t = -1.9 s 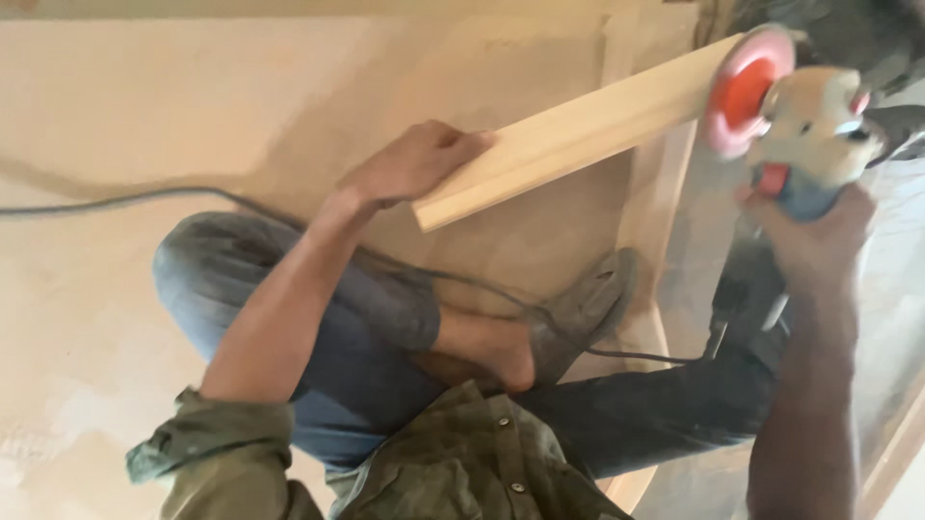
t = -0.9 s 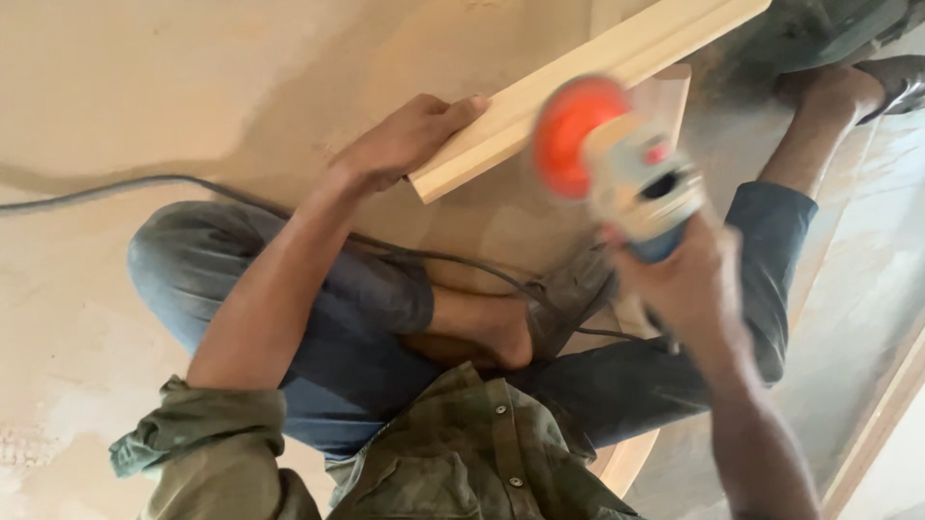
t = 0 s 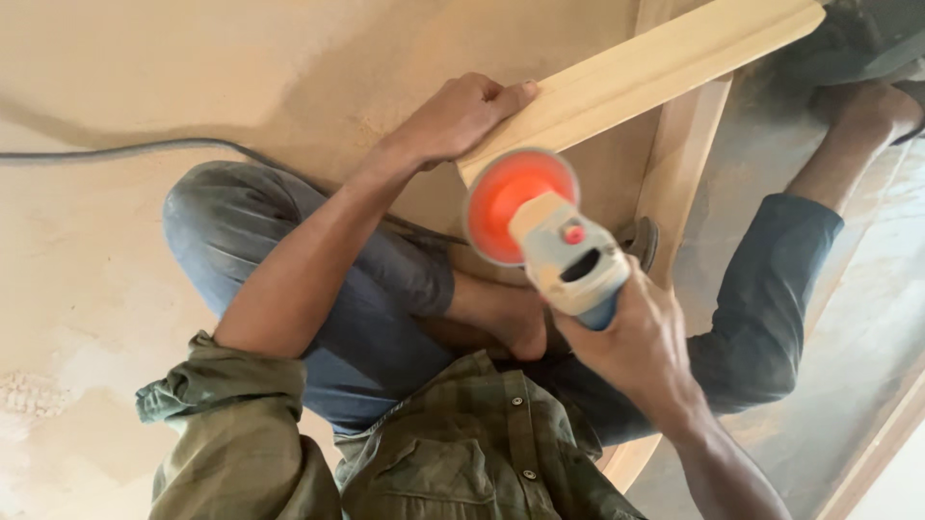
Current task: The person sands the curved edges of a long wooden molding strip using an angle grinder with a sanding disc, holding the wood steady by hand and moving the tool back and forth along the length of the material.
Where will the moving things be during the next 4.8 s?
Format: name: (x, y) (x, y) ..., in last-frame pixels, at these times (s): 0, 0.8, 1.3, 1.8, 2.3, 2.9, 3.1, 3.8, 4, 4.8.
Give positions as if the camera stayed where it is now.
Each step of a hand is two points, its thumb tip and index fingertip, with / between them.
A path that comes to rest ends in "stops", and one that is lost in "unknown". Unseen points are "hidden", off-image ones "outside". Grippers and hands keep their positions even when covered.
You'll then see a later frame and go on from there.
light wooden molding strip: (636, 78) (657, 88) (645, 53) (658, 47) (646, 83) (644, 65) (646, 67) (650, 66) (642, 58) (650, 54)
angle grinder with orange sanding disc: (572, 266) (920, 146) (611, 240) (691, 190) (890, 147) (574, 254) (644, 221) (804, 177) (695, 224) (646, 215)
left hand: (528, 89)/(500, 132) (545, 93)/(521, 133) (535, 68)/(517, 130) (548, 70)/(528, 132) (539, 90)/(523, 133) (539, 78)/(508, 130) (541, 79)/(511, 124) (541, 80)/(518, 119) (534, 76)/(513, 122) (540, 70)/(521, 122)
right hand: (551, 301)/(592, 248) (852, 182)/(877, 167) (574, 282)/(626, 225) (645, 234)/(694, 185) (817, 189)/(850, 161) (557, 291)/(597, 240) (612, 260)/(658, 207) (743, 222)/(773, 192) (648, 271)/(684, 229) (619, 259)/(665, 205)

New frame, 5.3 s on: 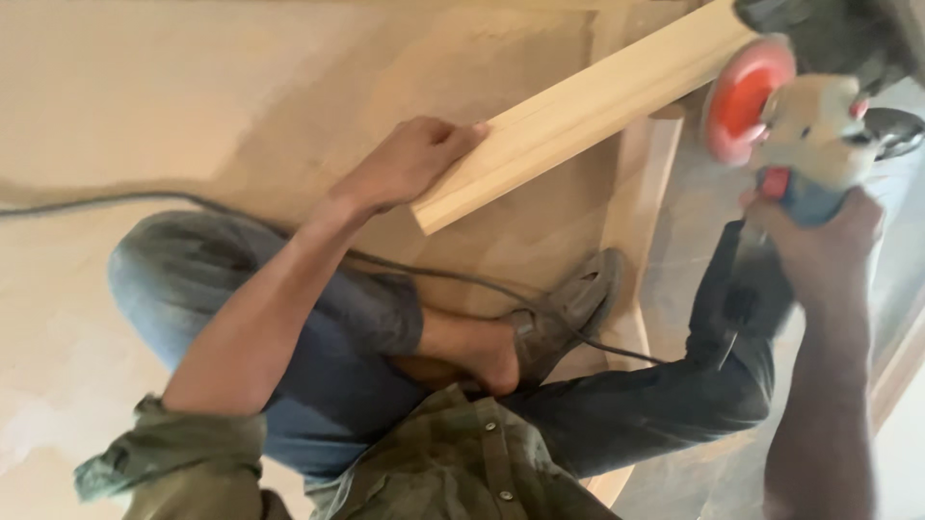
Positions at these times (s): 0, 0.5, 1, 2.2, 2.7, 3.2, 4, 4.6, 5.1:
light wooden molding strip: (581, 113) (575, 99) (575, 106) (560, 94) (567, 81) (564, 104) (555, 104) (562, 105) (571, 114)
angle grinder with orange sanding disc: (807, 159) (522, 297) (711, 176) (529, 280) (653, 200) (763, 173) (674, 191) (623, 226) (802, 147)
left hand: (481, 126)/(456, 167) (482, 117)/(461, 152) (484, 123)/(461, 154) (462, 113)/(460, 167) (466, 114)/(449, 170) (459, 120)/(448, 168) (456, 120)/(441, 169) (458, 126)/(443, 161) (466, 130)/(439, 165)
right hand: (750, 201)/(779, 179) (506, 332)/(537, 278) (668, 216)/(697, 175) (505, 321)/(540, 264) (617, 244)/(652, 203) (713, 215)/(736, 189) (642, 241)/(677, 201) (608, 272)/(645, 215) (748, 183)/(767, 164)

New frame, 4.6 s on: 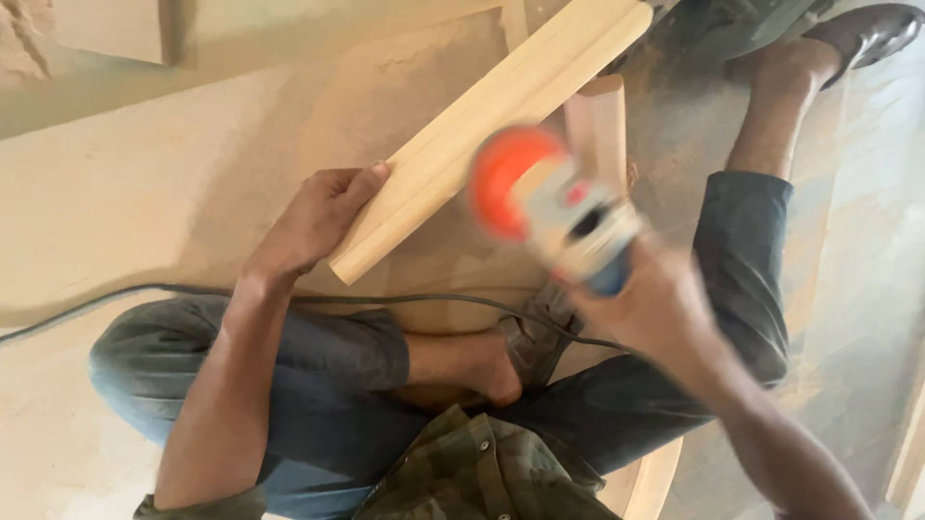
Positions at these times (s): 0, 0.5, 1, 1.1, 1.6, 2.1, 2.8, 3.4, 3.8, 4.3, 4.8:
light wooden molding strip: (488, 116) (499, 123) (480, 116) (476, 117) (461, 135) (448, 146) (443, 146) (449, 143) (444, 141) (462, 136) (470, 120)
angle grinder with orange sanding disc: (575, 231) (771, 97) (707, 274) (727, 286) (692, 294) (640, 268) (468, 306) (475, 301) (564, 206) (671, 114) (576, 188)
left hand: (380, 166)/(386, 197) (389, 169)/(379, 204) (417, 188)/(386, 170) (425, 209)/(391, 162) (406, 182)/(396, 147) (384, 166)/(398, 134) (379, 163)/(383, 169) (379, 166)/(389, 145) (375, 174)/(387, 145) stops
right hand: (568, 282)/(597, 214) (715, 151)/(737, 123) (756, 302)/(682, 260) (777, 310)/(681, 275) (756, 314)/(681, 269) (597, 316)/(649, 240) (474, 343)/(488, 261) (478, 340)/(495, 259) (544, 252)/(591, 166) (637, 160)/(700, 86) (561, 237)/(618, 147)

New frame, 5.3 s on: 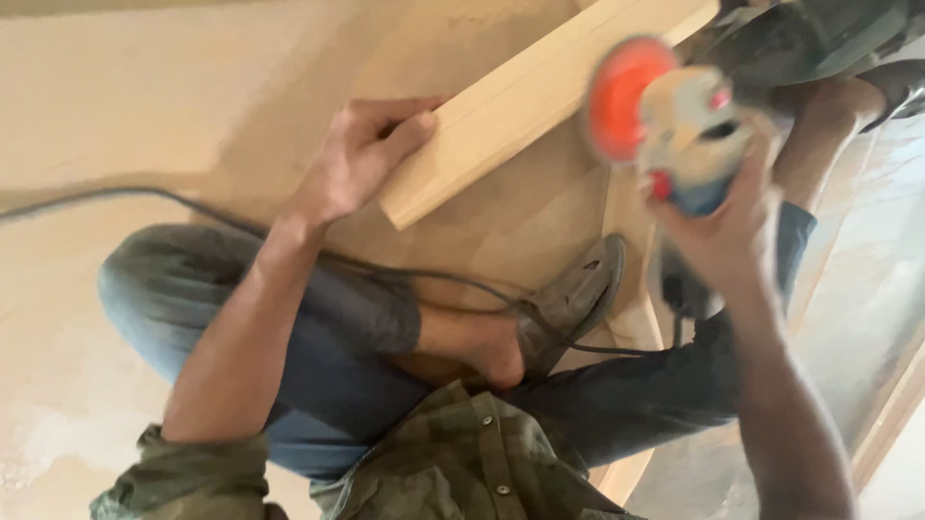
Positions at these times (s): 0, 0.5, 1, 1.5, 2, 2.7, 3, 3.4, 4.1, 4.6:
light wooden molding strip: (543, 90) (557, 83) (548, 92) (541, 73) (541, 84) (528, 77) (543, 79) (538, 89) (532, 85) (528, 71)
angle grinder with orange sanding disc: (691, 150) (523, 250) (745, 114) (506, 262) (803, 90) (489, 279) (555, 230) (785, 94) (673, 150) (711, 237)
left hand: (430, 120)/(445, 102) (443, 116)/(459, 94) (438, 119)/(452, 93) (438, 105)/(454, 83) (434, 112)/(452, 92) (432, 107)/(454, 90) (443, 107)/(461, 88) (433, 113)/(452, 98) (432, 105)/(457, 93) (451, 169)/(457, 93)
right hand: (648, 197)/(730, 124) (523, 297)/(570, 218) (696, 165)/(783, 97) (506, 303)/(546, 216) (740, 144)/(821, 78) (492, 327)/(522, 228) (553, 283)/(607, 192) (739, 150)/(804, 92) (644, 209)/(712, 136) (714, 257)/(685, 218)

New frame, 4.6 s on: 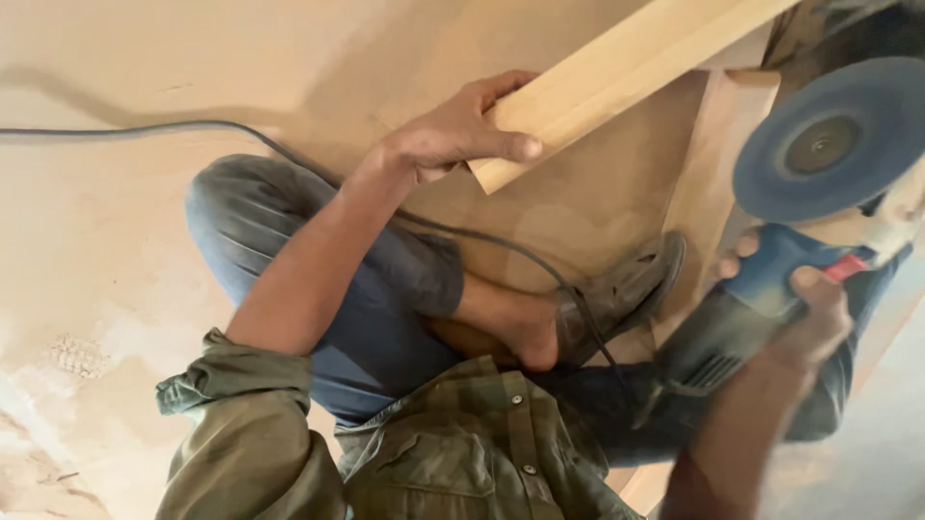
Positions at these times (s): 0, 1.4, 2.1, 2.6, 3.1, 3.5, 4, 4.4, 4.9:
light wooden molding strip: (627, 65) (608, 87) (605, 83) (618, 74) (621, 81) (614, 73) (624, 70) (628, 77) (604, 73)
angle grinder with orange sanding disc: (795, 253) (630, 267) (754, 172) (645, 238) (823, 150) (584, 271) (657, 225) (694, 209) (696, 226)
left hand: (536, 152)/(549, 82) (550, 111)/(574, 94) (549, 103)/(570, 99) (557, 99)/(580, 98) (556, 105)/(576, 100) (548, 107)/(569, 100) (552, 113)/(568, 96) (561, 118)/(573, 97) (546, 98)/(569, 99)
right hand: (796, 273)/(767, 232) (595, 303)/(671, 228) (695, 228)/(798, 158) (618, 283)/(698, 204) (760, 202)/(867, 135) (577, 313)/(628, 227) (619, 277)/(693, 189) (656, 262)/(739, 175) (647, 278)/(735, 194)

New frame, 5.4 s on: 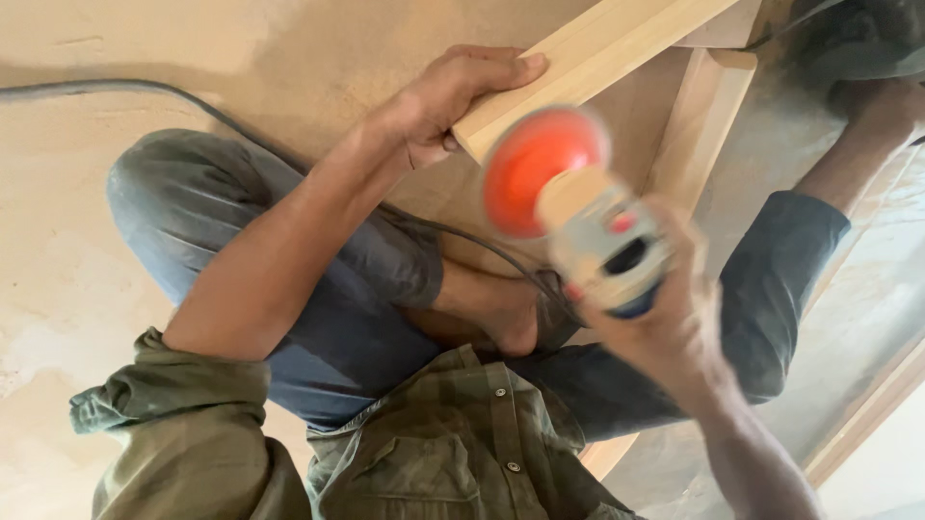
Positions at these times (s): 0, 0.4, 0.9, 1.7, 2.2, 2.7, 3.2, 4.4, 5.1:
light wooden molding strip: (604, 43) (609, 51) (600, 58) (633, 61) (605, 78) (577, 94) (555, 111) (567, 122) (570, 120)
angle grinder with orange sanding disc: (607, 248) (672, 215) (695, 199) (806, 283) (714, 328) (699, 316) (746, 311) (753, 216) (804, 182)
left hand: (533, 63)/(542, 95) (532, 72)/(549, 96) (534, 80)/(549, 96) (547, 175)/(551, 45) (525, 173)/(524, 77) (493, 208)/(490, 111) (456, 221)/(455, 138) (450, 226)/(450, 153) (446, 227)/(447, 154)
right hand: (583, 290)/(663, 201) (623, 259)/(723, 181) (638, 254)/(740, 179) (775, 302)/(789, 258) (768, 355)/(698, 314) (753, 336)/(684, 297) (801, 333)/(742, 294) (688, 258)/(802, 191) (739, 217)/(823, 175)

